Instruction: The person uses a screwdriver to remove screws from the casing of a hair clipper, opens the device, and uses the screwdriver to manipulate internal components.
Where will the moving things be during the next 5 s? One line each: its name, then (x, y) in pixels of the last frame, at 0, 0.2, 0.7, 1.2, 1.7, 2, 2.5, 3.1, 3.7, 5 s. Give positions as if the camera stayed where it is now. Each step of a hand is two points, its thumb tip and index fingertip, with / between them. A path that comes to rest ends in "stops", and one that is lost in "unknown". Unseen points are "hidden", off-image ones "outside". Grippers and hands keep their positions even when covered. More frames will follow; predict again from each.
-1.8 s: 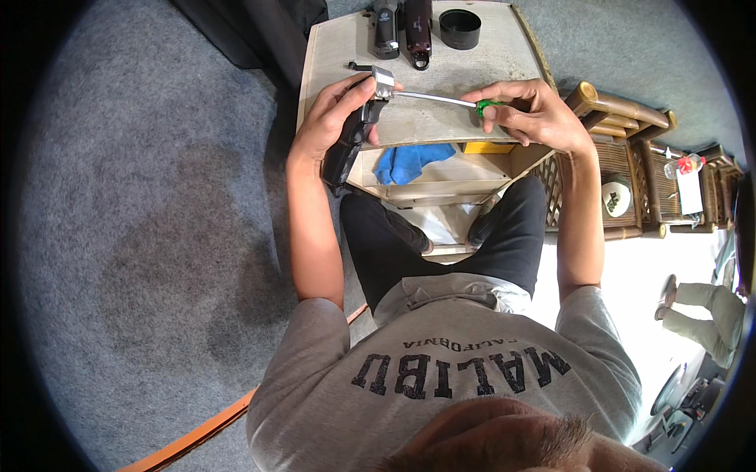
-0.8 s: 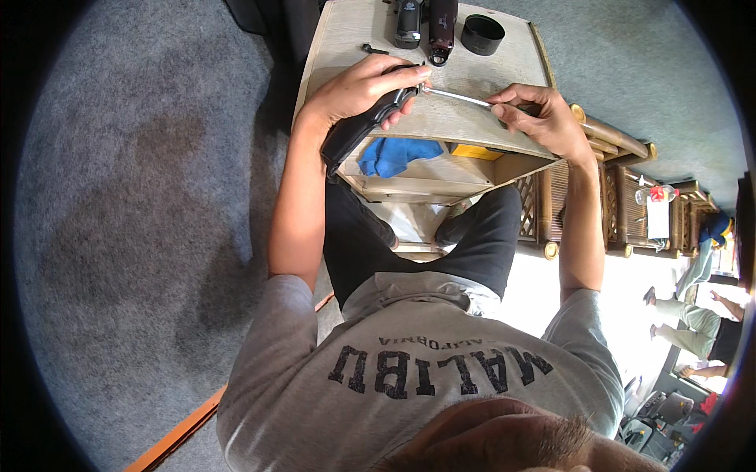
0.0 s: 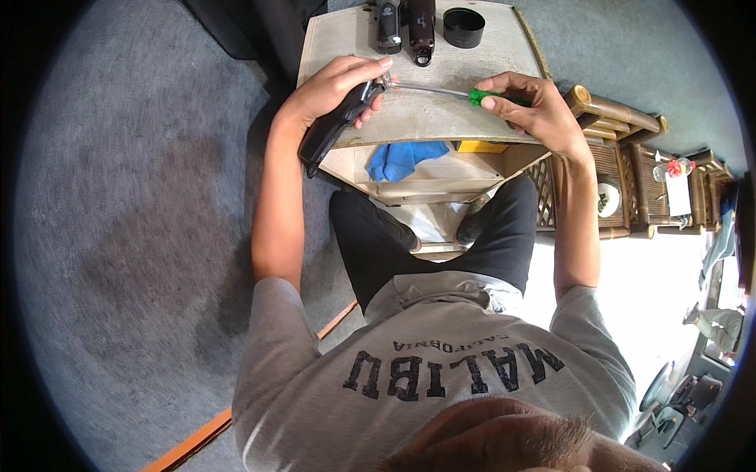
black hair clipper: (339, 120) (334, 121) (333, 118) (348, 114) (346, 119) (347, 119) (346, 119) (348, 107) (347, 106) (353, 112)
green-handled screwdriver: (465, 94) (457, 93) (454, 84) (462, 82) (461, 78) (460, 78) (459, 79) (464, 70) (460, 82) (471, 68)
large metal clipper blade: (386, 73) (379, 73) (376, 68) (383, 63) (382, 67) (380, 66) (380, 67) (376, 55) (370, 56) (386, 60)
small silver screw: hidden hidden hidden hidden hidden hidden hidden (383, 85) (386, 86) (405, 87)
left hand: (389, 61)/(395, 87) (379, 59)/(388, 84) (372, 54)/(385, 80) (382, 47)/(393, 75) (380, 53)/(393, 77) (378, 50)/(390, 73) (377, 50)/(390, 75) (376, 39)/(388, 67) (369, 39)/(380, 65) (381, 45)/(400, 73)
right hand: (484, 99)/(483, 91) (477, 81)/(482, 100) (475, 95)/(481, 75) (491, 74)/(491, 72) (493, 65)/(491, 67) (491, 72)/(494, 64) (488, 77)/(491, 67) (494, 84)/(492, 61) (491, 89)/(487, 70) (505, 81)/(500, 60)

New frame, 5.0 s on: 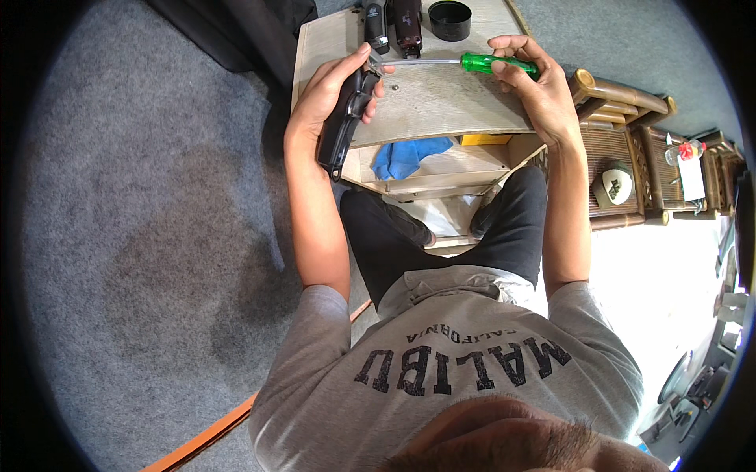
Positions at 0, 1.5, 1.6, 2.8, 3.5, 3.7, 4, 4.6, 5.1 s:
left hand: (365, 48)/(390, 73) (374, 54)/(390, 80) (374, 54)/(389, 77) (373, 51)/(384, 78) (372, 53)/(384, 80) (369, 53)/(383, 80) (370, 53)/(382, 80) (369, 52)/(381, 78) (384, 48)/(380, 76)
right hand: (494, 70)/(488, 50) (496, 63)/(491, 53) (493, 53)/(486, 56) (496, 59)/(494, 45) (487, 62)/(485, 58) (487, 72)/(490, 50) (480, 71)/(484, 55) (469, 83)/(472, 62) (467, 87)/(467, 67)

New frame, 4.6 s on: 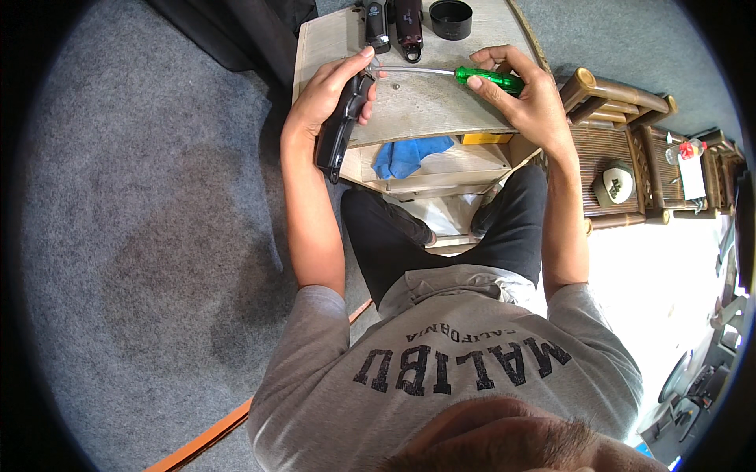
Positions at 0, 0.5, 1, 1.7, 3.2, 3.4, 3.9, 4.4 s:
black hair clipper: (343, 123) (342, 114) (342, 110) (340, 109) (342, 107) stops
small silver screw: hidden hidden hidden hidden hidden hidden (386, 60) (390, 80)
left hand: (370, 50)/(382, 77) (384, 47)/(381, 75) (386, 44)/(380, 74) (385, 45)/(379, 73) (389, 43)/(382, 72) (389, 44)/(382, 72) (395, 42)/(381, 73) (387, 40)/(379, 73)

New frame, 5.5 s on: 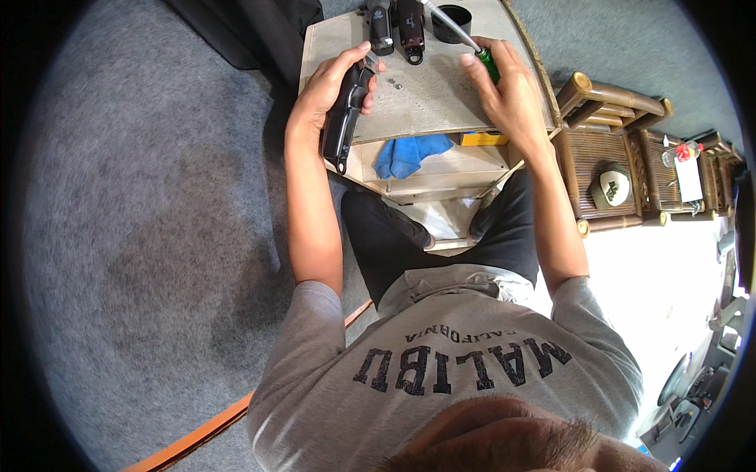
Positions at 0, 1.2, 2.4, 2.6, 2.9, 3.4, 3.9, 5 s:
green-handled screwdriver: (471, 42) (390, 52) (468, 45) (464, 45) (436, 46) (401, 51) (402, 47) (488, 51)
large metal clipper blade: (371, 57) (376, 61) (455, 66) (452, 67) hidden hidden hidden (453, 65)
small metal cutter blade: hidden hidden (375, 64) (374, 63) (372, 61) (375, 60) (384, 62) (484, 57)
right hand: (459, 64)/(470, 52) (385, 64)/(395, 58) (464, 57)/(479, 55) (464, 58)/(477, 54) (421, 58)/(435, 56) (379, 61)/(394, 71) (392, 64)/(403, 70) (491, 66)/(496, 54)

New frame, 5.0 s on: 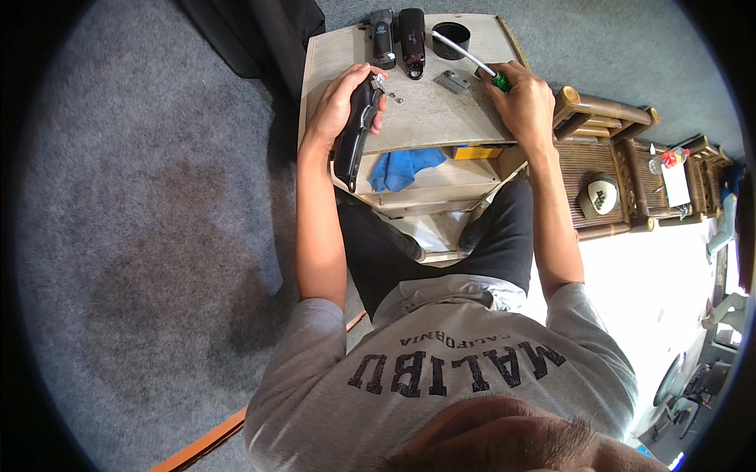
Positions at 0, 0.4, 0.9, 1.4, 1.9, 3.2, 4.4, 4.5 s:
black hair clipper: (358, 130) (354, 129) (353, 129) (354, 132) (349, 129) (330, 129) (364, 139) (364, 139)
green-handled screwdriver: (484, 67) (474, 77) (417, 78) (393, 83) (401, 79) (398, 81) (386, 92) (386, 92)
small metal cutter blade: (481, 73) (469, 84) stops
small metal blade bracket: (378, 80) (375, 80) (374, 80) (378, 88) (372, 79) (348, 73) (377, 81) (378, 81)
left hand: (362, 69)/(386, 77) (357, 67)/(381, 79) (357, 65)/(382, 80) (363, 72)/(381, 86) (364, 71)/(376, 84) (329, 66)/(365, 80) (364, 70)/(381, 81) (363, 70)/(382, 81)
right hand: (487, 81)/(491, 70) (474, 88)/(480, 80) (411, 89)/(411, 74) (392, 93)/(389, 79) (392, 89)/(394, 77) (388, 91)/(397, 84) (374, 108)/(391, 85) (375, 107)/(392, 86)

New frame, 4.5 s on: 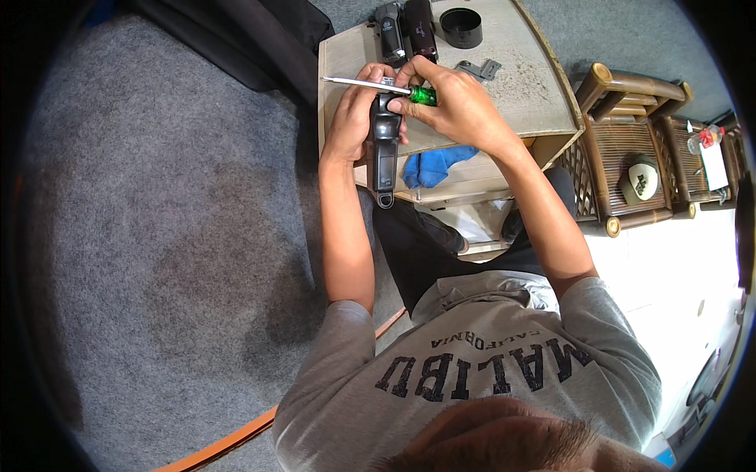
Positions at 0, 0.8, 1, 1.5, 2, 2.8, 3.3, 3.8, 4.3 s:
green-handled screwdriver: (400, 91) (400, 92) (400, 95) (424, 76) (504, 46) (504, 42) (514, 54) (513, 53) (504, 224)
small metal blade bracket: (389, 81) (391, 84) (393, 86) (450, 68) (498, 58) (493, 54) stops
left hand: (374, 71)/(396, 79) (380, 73)/(397, 82) (383, 71)/(397, 84) (379, 70)/(395, 81) (384, 70)/(402, 82) (386, 70)/(403, 82) (395, 79)/(410, 95) (395, 78)/(407, 96) (391, 70)/(406, 85)
right hand: (391, 109)/(407, 84) (390, 114)/(410, 92) (392, 115)/(411, 92) (413, 99)/(428, 83) (501, 59)/(521, 51) (499, 54)/(517, 47) (507, 63)/(522, 52) (508, 61)/(522, 49) (491, 224)/(495, 225)

